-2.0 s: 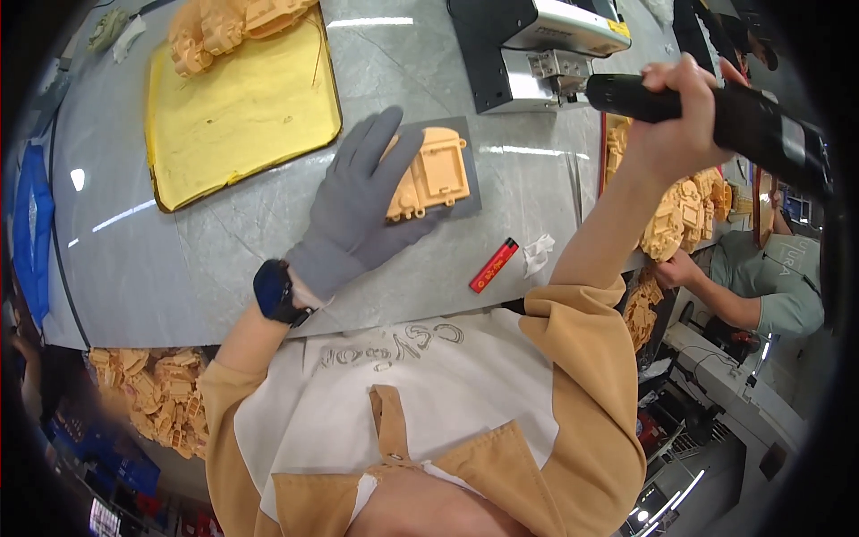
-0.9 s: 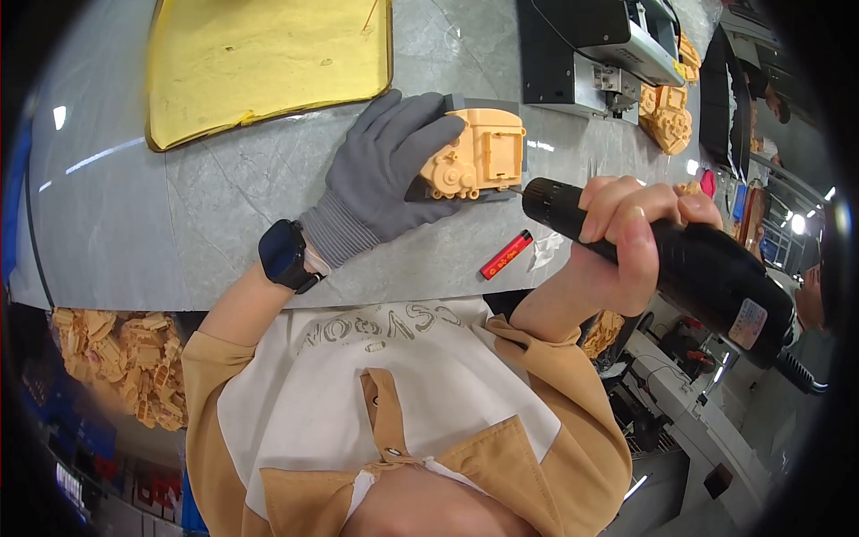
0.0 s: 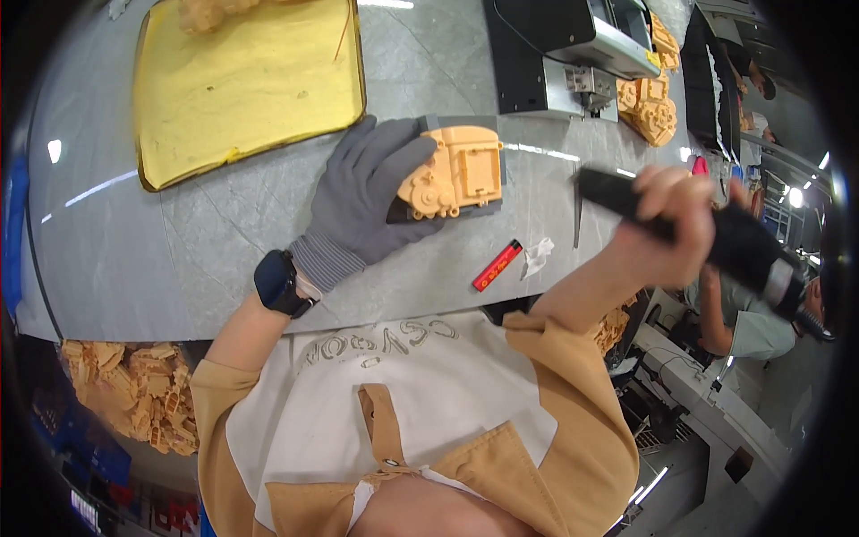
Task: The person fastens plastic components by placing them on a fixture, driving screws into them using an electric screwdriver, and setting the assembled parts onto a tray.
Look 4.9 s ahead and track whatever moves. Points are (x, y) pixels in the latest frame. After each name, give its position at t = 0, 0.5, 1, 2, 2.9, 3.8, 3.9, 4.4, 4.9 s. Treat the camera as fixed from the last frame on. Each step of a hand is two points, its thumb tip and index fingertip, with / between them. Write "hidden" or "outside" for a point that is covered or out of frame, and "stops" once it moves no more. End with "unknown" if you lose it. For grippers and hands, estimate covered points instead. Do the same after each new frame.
black electric screwdriver: (691, 231) (672, 252) (582, 281) (653, 262) (649, 179) (589, 120) (614, 144) (650, 195) (659, 193)
orange plastic gearbox housing: (451, 170) (451, 170) (452, 169) (451, 172) (454, 172) (438, 162) (486, 167) (127, 352) hidden
left hand: (430, 217)/(431, 139) (417, 218)/(432, 144) (426, 218)/(432, 142) (416, 213)/(429, 147) (424, 216)/(429, 135) (454, 191)/(419, 111) (481, 175)/(448, 111) (153, 361)/(136, 352) (196, 424)/(195, 417)
right hand: (697, 208)/(720, 182) (671, 227)/(724, 190) (533, 256)/(646, 205) (635, 239)/(694, 215) (587, 138)/(652, 72) (500, 80)/(561, 48) (599, 111)/(607, 99) (717, 198)/(733, 181) (680, 181)/(690, 151)

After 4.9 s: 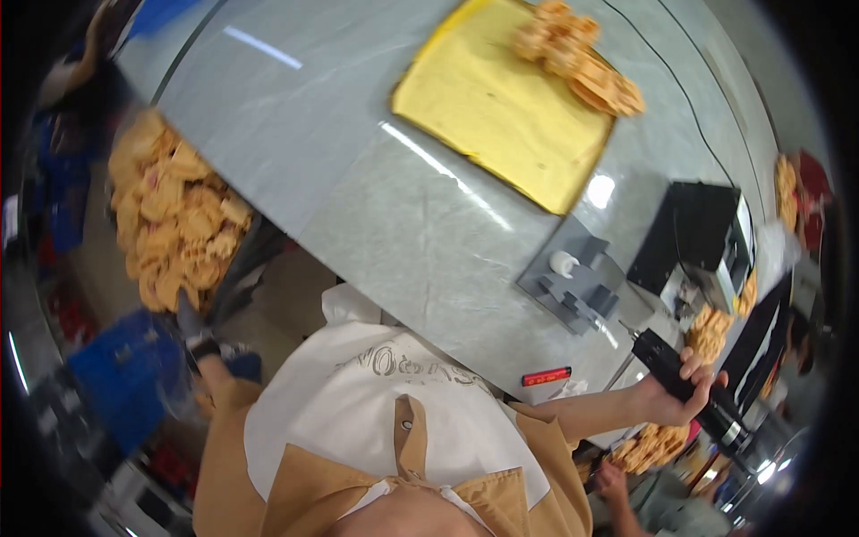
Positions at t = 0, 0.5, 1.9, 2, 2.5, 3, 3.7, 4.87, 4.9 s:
black electric screwdriver: (689, 389) (656, 440) (744, 360) (740, 365) (679, 407) (680, 389) (748, 360) (651, 389) (652, 386)
orange plastic gearbox housing: (540, 32) (544, 19) (578, 287) (573, 284) (579, 287) (578, 287) (578, 285) (584, 292) (583, 291)
left hand: (177, 288)/(179, 282) (542, 40)/outside (557, 319)/(596, 255) (544, 314)/(588, 253) (547, 312)/(597, 258) (544, 313)/(598, 258) (540, 310)/(595, 254) stops
right hand: (706, 387)/(722, 372) (671, 435)/(689, 428) (751, 331)/(767, 343) (742, 329)/(757, 344) (675, 368)/(717, 375) (666, 354)/(703, 352) (752, 324)/(771, 335) (617, 356)/(670, 352) (616, 355)/(669, 352)

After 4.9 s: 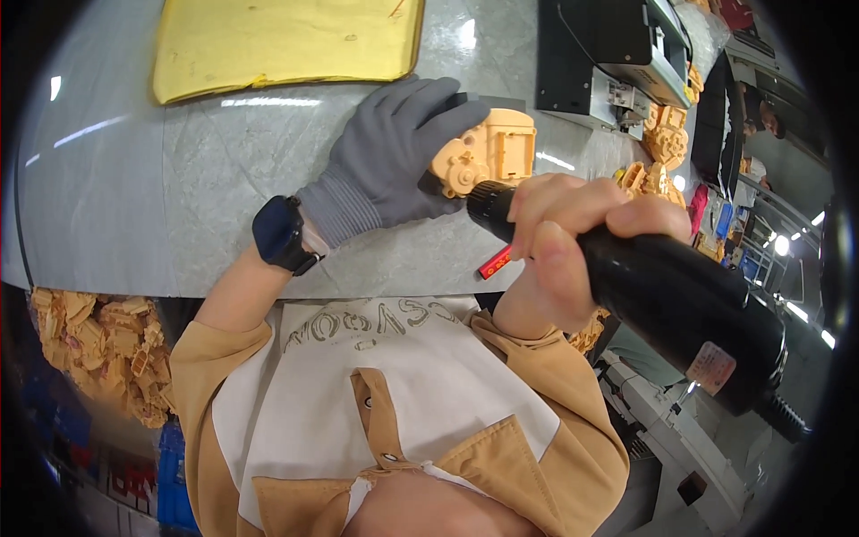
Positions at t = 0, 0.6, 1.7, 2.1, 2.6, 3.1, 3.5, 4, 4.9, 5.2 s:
black electric screwdriver: (625, 268) (730, 153) (678, 159) (667, 178) (659, 180) (670, 215) (660, 217) (670, 232) stops
left hand: (446, 189)/(480, 104) (449, 192)/(478, 103) (465, 192)/(467, 95) (471, 176)/(470, 145) (469, 190)/(463, 162) (435, 155)/(459, 141) (405, 131)/(474, 136) (420, 141)/(450, 133) (431, 170)/(448, 165) (442, 208)/(465, 192)
right hand: (549, 238)/(632, 207) (712, 106)/(742, 117) (663, 120)/(711, 78) (707, 173)/(749, 112) (706, 180)/(748, 117) (729, 236)/(776, 174) (733, 274)/(795, 220) (741, 292)/(796, 247) (738, 276)/(794, 211) (722, 245)/(784, 171)

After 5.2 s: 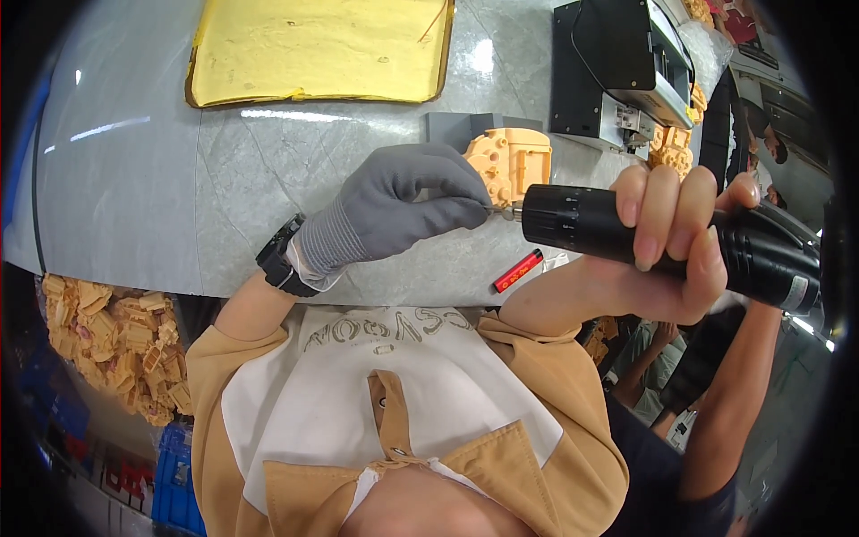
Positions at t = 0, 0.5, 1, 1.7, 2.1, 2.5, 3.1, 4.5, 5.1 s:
black electric screwdriver: (668, 236) (686, 188) (668, 168) (660, 165) (672, 151) (697, 248) (665, 248) (649, 242) (696, 206)
orange plastic gearbox housing: (506, 166) (500, 168) (499, 166) (498, 167) (512, 162) (492, 167) (91, 352) hidden hidden
orange plastic gearbox housing: hidden hidden hidden hidden hidden outside outside (499, 167) (500, 165)
gray assembly fixture: (486, 165) (486, 165) (486, 165) (486, 165) (486, 165) (502, 172) (518, 177) (518, 177) (521, 186)
left hand: (464, 221)/(486, 207) (478, 205)/(474, 119) (473, 206)/(477, 125) (473, 207)/(478, 128) (497, 197)/(495, 121) (477, 181)/(465, 115) (84, 377)/(79, 352) (492, 140)/(506, 120) (492, 208)/(539, 141)
right hand: (711, 246)/(766, 178) (702, 171)/(734, 115) (643, 125)/(687, 88) (606, 112)/(678, 89) (617, 105)/(688, 86) (636, 189)/(693, 181) (674, 240)/(691, 215) (648, 217)/(666, 208) (701, 173)/(720, 176)

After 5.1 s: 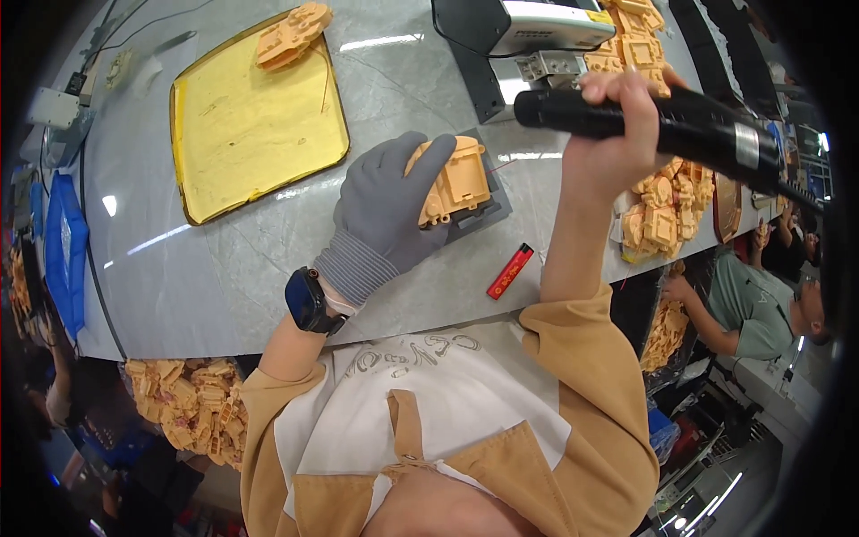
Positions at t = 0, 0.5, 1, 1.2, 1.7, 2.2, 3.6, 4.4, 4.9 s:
black electric screwdriver: (651, 124) (675, 175) (667, 180) (666, 184) (700, 167) (669, 86) (603, 233) (571, 229) (665, 55)
orange plastic gearbox housing: (440, 181) (409, 134) (456, 202) (454, 202) (457, 198) (438, 188) (449, 189) (447, 191) (437, 187)
gray assembly fixture: (454, 195) (461, 196) (461, 196) (461, 196) (460, 196) (444, 186) (440, 189) (436, 187) (435, 182)
left hand: (444, 225)/(451, 145) (437, 176)/(397, 103) (457, 244)/(457, 163) (452, 246)/(449, 160) (497, 233)/(491, 139) (429, 232)/(413, 146) (439, 227)/(429, 150) (431, 232)/(433, 151) (421, 231)/(423, 154)
right hand: (627, 79)/(666, 69) (676, 142)/(703, 131) (668, 153)/(693, 135) (669, 155)/(691, 138) (698, 131)/(719, 121) (618, 51)/(649, 33) (554, 200)/(633, 144) (515, 209)/(562, 160) (610, 19)/(649, 2)

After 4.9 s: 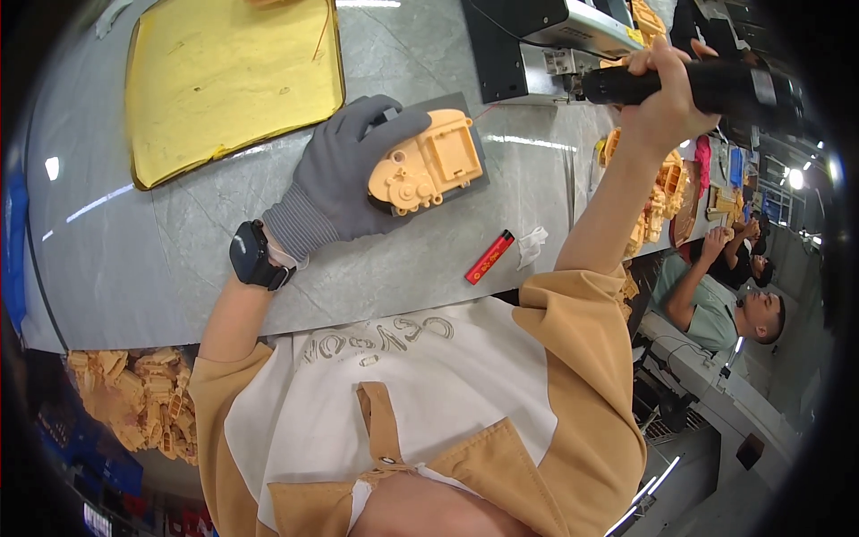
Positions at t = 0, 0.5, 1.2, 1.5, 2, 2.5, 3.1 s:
black electric screwdriver: (693, 89) (578, 255) (530, 266) (620, 249) (688, 112) (602, 119) (555, 77)
left hand: (404, 208)/(424, 125) (405, 198)/(425, 113) (410, 198)/(428, 114) (407, 200)/(421, 118) (407, 205)/(395, 94) stops
right hand: (654, 42)/(693, 41) (549, 258)/(638, 168) (427, 232)/(518, 184) (524, 240)/(604, 184) (655, 71)/(686, 72) (480, 71)/(567, 10) (447, 49)/outside

